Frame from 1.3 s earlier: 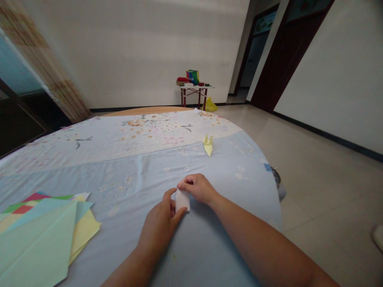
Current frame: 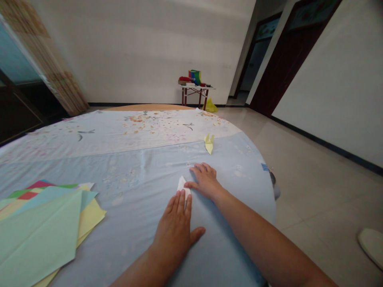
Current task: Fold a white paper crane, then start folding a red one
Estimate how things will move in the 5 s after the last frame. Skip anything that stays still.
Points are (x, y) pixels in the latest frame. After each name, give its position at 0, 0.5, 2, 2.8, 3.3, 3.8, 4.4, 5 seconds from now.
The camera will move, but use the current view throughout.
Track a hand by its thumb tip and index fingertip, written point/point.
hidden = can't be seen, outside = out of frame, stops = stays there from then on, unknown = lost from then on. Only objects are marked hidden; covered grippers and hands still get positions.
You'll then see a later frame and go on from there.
left hand: (203, 228)/(191, 197) (202, 226)/(192, 200) (176, 195)/(175, 188) (176, 194)/(174, 186) (177, 193)/(173, 191) (177, 193)/(176, 193) (177, 194)/(180, 193) (176, 197)/(182, 196)
right hand: (184, 185)/(190, 170) (184, 192)/(177, 186) (182, 190)/(188, 192) (182, 189)/(186, 188) (184, 187)/(186, 187) (187, 193)/(189, 191) (186, 192)/(182, 178) (188, 193)/(184, 192)

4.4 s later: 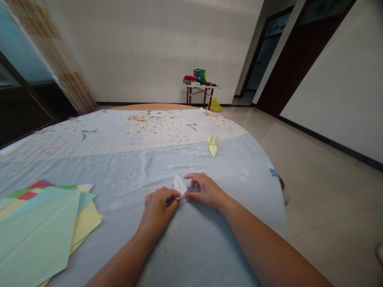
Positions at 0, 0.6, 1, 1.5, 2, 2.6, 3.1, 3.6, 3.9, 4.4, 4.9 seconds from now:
white origami paper: (181, 190) (183, 195) (182, 196) (182, 196) (183, 198) (184, 196) (183, 197) (184, 197) (183, 195) (183, 195) (180, 194)
left hand: (177, 200)/(181, 198) (177, 203)/(183, 202) (176, 205)/(183, 203) (178, 214)/(184, 207) (179, 214)/(186, 206) (178, 206)/(183, 200) (177, 211)/(185, 200) (177, 217)/(187, 200) (180, 226)/(186, 205) (181, 223)/(186, 204) (186, 206)/(182, 196)
right hand: (187, 198)/(184, 182) (189, 199)/(186, 198) (190, 199)/(185, 199) (194, 203)/(182, 199) (195, 201)/(186, 198) (193, 200)/(186, 198) (197, 197)/(185, 197) (197, 201)/(184, 201) (195, 202)/(185, 202) (198, 199)/(188, 201) (197, 198)/(182, 191)

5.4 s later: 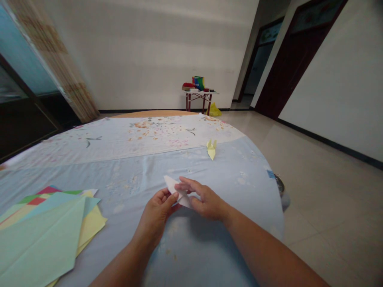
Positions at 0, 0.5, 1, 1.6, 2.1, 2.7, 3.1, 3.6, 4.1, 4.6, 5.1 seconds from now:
white origami paper: (178, 192) (182, 194) (181, 193) (183, 198) (184, 195) (184, 194) (184, 195) (185, 196) (184, 199) stops
left hand: (179, 193)/(179, 189) (181, 196)/(179, 191) (184, 196)/(183, 191) (186, 205)/(182, 196) (191, 217)/(190, 205) (191, 219)/(191, 202) (191, 219)/(190, 202) (188, 216)/(189, 206) (181, 212)/(184, 202) (179, 213)/(185, 202) (183, 214)/(185, 202)
right hand: (192, 200)/(181, 178) (185, 193)/(184, 183) (185, 193)/(184, 185) (186, 194)/(187, 193) (189, 195)/(189, 191) (188, 194)/(188, 189) (188, 193)/(186, 192) (191, 197)/(185, 198) (191, 202)/(184, 203) (191, 201)/(184, 203) (192, 194)/(191, 195)

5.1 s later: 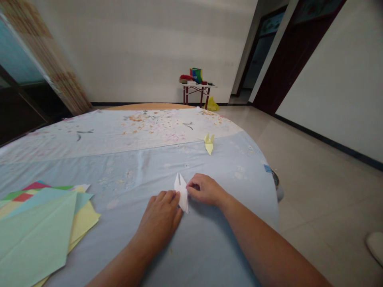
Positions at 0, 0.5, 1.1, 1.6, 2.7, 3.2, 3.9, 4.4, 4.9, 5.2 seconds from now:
white origami paper: (182, 194) (182, 192) (182, 192) (182, 192) (178, 189) (178, 189) (174, 200) (176, 209) (175, 211) (175, 214)
left hand: (179, 209)/(182, 197) (183, 210)/(185, 196) (182, 213)/(184, 198) (182, 214)/(185, 198) (177, 195)/(177, 186) (175, 196)/(172, 189) (178, 188)/(181, 186) (184, 193)/(189, 193) (183, 195)/(186, 201) (183, 193)/(187, 196)
right hand: (189, 189)/(188, 190) (186, 191)/(188, 190) (185, 190)/(187, 187) (188, 184)/(190, 186) (185, 184)/(189, 186) (181, 188)/(186, 186) (179, 188)/(183, 188) (187, 180)/(185, 181) (186, 182)/(184, 183) (185, 184)/(185, 184)

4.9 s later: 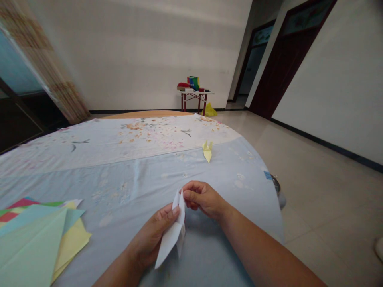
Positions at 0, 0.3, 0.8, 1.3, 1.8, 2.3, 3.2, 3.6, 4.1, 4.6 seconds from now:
white origami paper: (173, 228) (172, 231) (176, 232) (176, 235) (177, 233) (177, 232) (178, 229) stops
left hand: (181, 209)/(184, 216) (182, 207)/(186, 210) (186, 206)/(187, 208) (187, 206)/(188, 207) (184, 204)/(186, 202) (181, 203)/(185, 202) (179, 204)/(183, 200) stops
right hand: (185, 195)/(183, 195) (183, 197)/(183, 196) (184, 199)/(182, 194) (188, 205)/(187, 202) (186, 204)/(184, 203) (186, 206)/(182, 204) (185, 204)/(180, 202) (184, 207)/(179, 202) (184, 205)/(180, 202) (184, 204)/(182, 200)

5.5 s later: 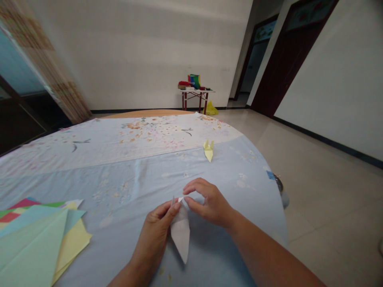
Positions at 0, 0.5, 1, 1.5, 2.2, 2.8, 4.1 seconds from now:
left hand: (180, 206)/(184, 199) (179, 206)/(183, 199) (180, 206)/(183, 201) (181, 206)/(183, 201) (181, 206)/(182, 203) (181, 206)/(182, 207) (177, 202)/(180, 202)
right hand: (187, 201)/(184, 198) (185, 205)/(184, 205) (186, 206)/(184, 206) (184, 205)/(185, 202) stops

